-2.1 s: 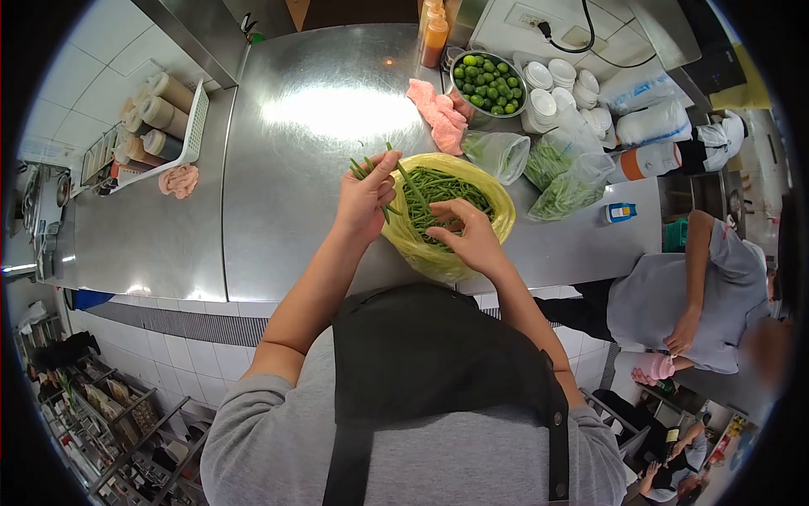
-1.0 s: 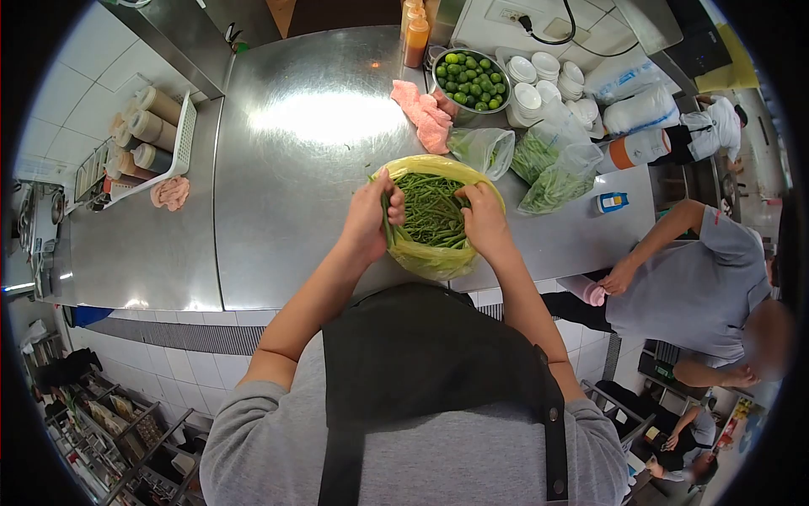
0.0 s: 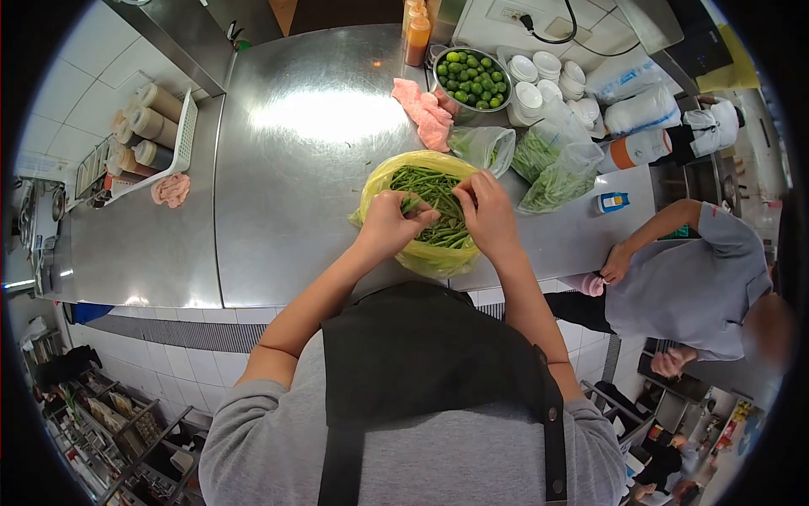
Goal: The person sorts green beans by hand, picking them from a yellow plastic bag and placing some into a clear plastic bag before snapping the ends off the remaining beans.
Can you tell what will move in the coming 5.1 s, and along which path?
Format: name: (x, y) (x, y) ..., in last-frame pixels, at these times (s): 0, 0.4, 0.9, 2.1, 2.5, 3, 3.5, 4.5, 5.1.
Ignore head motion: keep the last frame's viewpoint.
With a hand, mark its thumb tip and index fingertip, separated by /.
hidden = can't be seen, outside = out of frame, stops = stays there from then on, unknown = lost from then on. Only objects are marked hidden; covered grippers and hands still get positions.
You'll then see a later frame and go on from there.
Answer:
bunch of green beans: (408, 207) (371, 188) (368, 194) (401, 204) (413, 199) (389, 195) (384, 193) (397, 206) (402, 211)
left hand: (435, 213)/(427, 216) (382, 154)/(398, 153) (386, 167)/(396, 171) (432, 214)/(426, 216) (446, 200)/(445, 197) (421, 183)/(422, 189) (411, 175)/(406, 187) (434, 204)/(435, 208) (439, 220)/(433, 220)
right hand: (455, 193)/(465, 193) (416, 218)/(417, 213) (401, 242)/(406, 237) (449, 186)/(444, 186) (486, 175)/(476, 173) (448, 202)/(445, 201) (438, 200)/(437, 207) (447, 215)/(452, 211) (437, 204)/(438, 206)

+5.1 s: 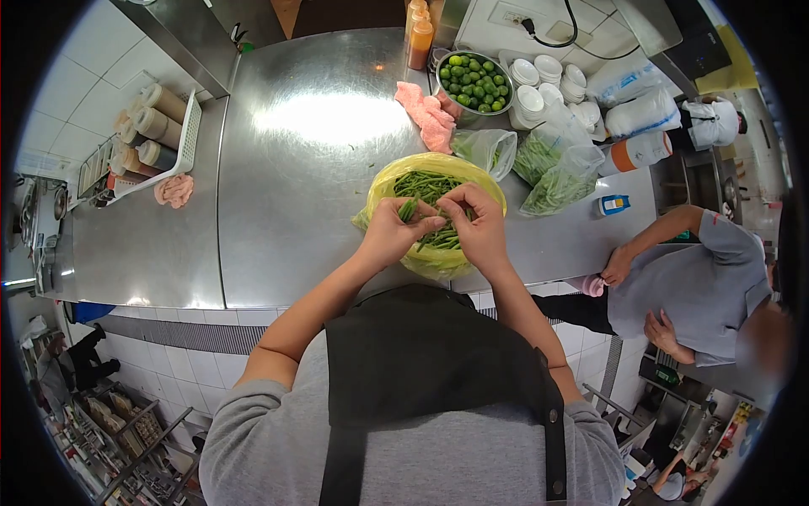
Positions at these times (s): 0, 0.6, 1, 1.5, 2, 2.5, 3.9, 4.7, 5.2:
bunch of green beans: (406, 213) (378, 194) (377, 202) (386, 207) (406, 209) (411, 211) (391, 206) (400, 202) (389, 194)
left hand: (443, 221)/(436, 221) (402, 172)/(406, 176) (382, 171)/(387, 187) (398, 181)/(402, 199) (441, 220)/(435, 208) (434, 213)/(430, 207) (403, 177)/(410, 199) (434, 199)/(428, 198) (420, 183)/(416, 185)
right hand: (440, 206)/(442, 208) (418, 220)/(419, 221) (451, 197)/(452, 194) (443, 213)/(440, 206) (447, 200)/(445, 195) (447, 199)/(448, 198) (458, 195)/(455, 187) (455, 195)/(451, 198) (429, 200)/(430, 194)

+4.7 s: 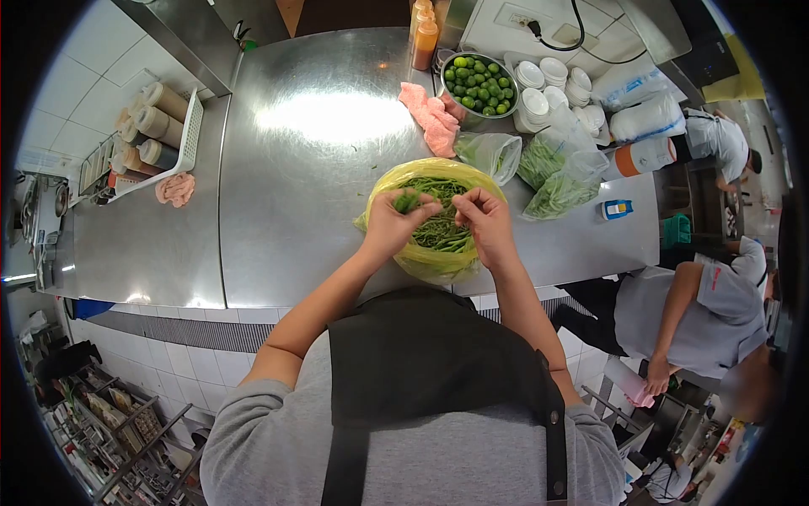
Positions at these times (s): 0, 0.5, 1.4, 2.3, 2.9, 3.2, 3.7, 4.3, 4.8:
bunch of green beans: (403, 206) (392, 198) (399, 209) (409, 206) (370, 185) (379, 187) (384, 202) (403, 206) (412, 202)
left hand: (437, 204)/(432, 203) (424, 188)/(420, 190) (430, 205)/(431, 205) (438, 213)/(434, 213) (382, 160)/(392, 160) (393, 163)/(403, 165) (393, 174)/(391, 196) (435, 201)/(432, 204) (438, 202)/(434, 199)
right hand: (458, 200)/(455, 203) (432, 205)/(433, 198) (449, 212)/(455, 204) (453, 197)/(455, 193) (448, 215)/(448, 207) (425, 220)/(426, 212) (417, 253)/(423, 252) (447, 197)/(452, 195) (457, 198)/(452, 198)

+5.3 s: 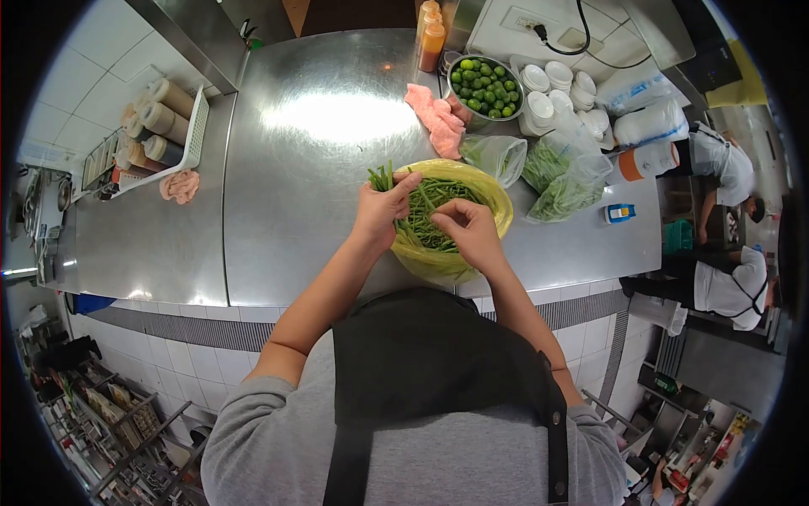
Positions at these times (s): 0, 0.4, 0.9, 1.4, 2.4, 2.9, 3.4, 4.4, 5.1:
bunch of green beans: (386, 190) (397, 195) (419, 246) (403, 207) (394, 195) (387, 194) (422, 266) (412, 206) (365, 183)
left hand: (417, 174)/(414, 179) (430, 187)/(430, 189) (438, 213)/(436, 225) (434, 203)/(437, 198) (421, 182)/(421, 182) (405, 177)/(414, 174) (432, 260)/(442, 257) (437, 213)/(435, 209) (390, 159)/(390, 157)
right hand: (434, 220)/(436, 215) (432, 226)/(438, 229) (456, 185)/(450, 175) (451, 198)/(454, 189) (440, 206)/(437, 218) (438, 218)/(437, 212) (476, 207)/(473, 191) (445, 208)/(445, 200) (445, 197)/(433, 214)

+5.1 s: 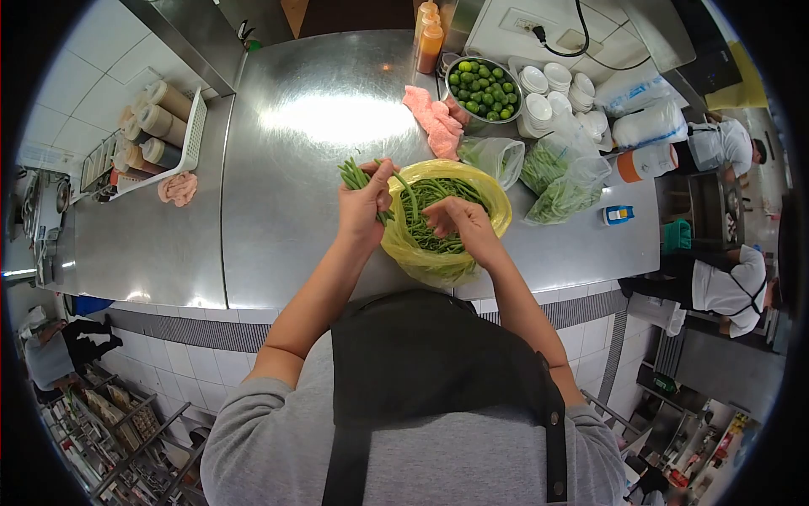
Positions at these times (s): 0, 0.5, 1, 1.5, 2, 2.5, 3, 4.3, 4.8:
bunch of green beans: (363, 187) (365, 190) (389, 204) (415, 221) (421, 230) (390, 200) (396, 201) (408, 220) (410, 217)
left hand: (388, 163)/(387, 161) (385, 168)/(389, 166) (411, 184)/(414, 190) (429, 226)/(446, 207) (429, 230)/(447, 212) (421, 191)/(432, 188) (425, 195)/(432, 197) (441, 217)/(439, 217) (440, 213)/(440, 212)
right hand: (443, 201)/(431, 218) (406, 234)/(408, 230) (455, 204)/(460, 202) (468, 220)/(468, 210) (457, 215)/(455, 216) (446, 236)/(441, 210) (429, 245)/(430, 235) (475, 214)/(479, 205) (453, 210)/(456, 207)

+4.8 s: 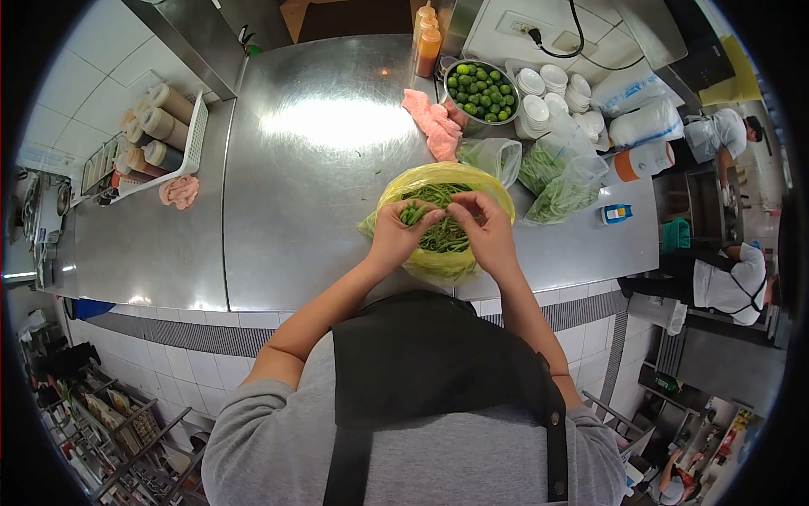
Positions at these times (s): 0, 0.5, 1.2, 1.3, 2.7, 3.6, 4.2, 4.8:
bunch of green beans: (411, 216) (411, 210) (376, 199) (380, 200) (426, 214) (373, 193) (394, 216) (419, 214)
left hand: (440, 212)/(440, 211) (440, 212)/(438, 216) (390, 177)/(392, 191) (397, 180)/(396, 196) (450, 213)/(452, 207) (390, 169)/(399, 172) (427, 200)/(418, 209) (449, 222)/(443, 223)
right hand: (453, 209)/(455, 206) (456, 199)/(467, 206) (454, 214)/(455, 202) (466, 207)/(469, 195) (472, 207)/(468, 210) (425, 243)/(427, 239) (468, 212)/(473, 208) (447, 216)/(448, 216)

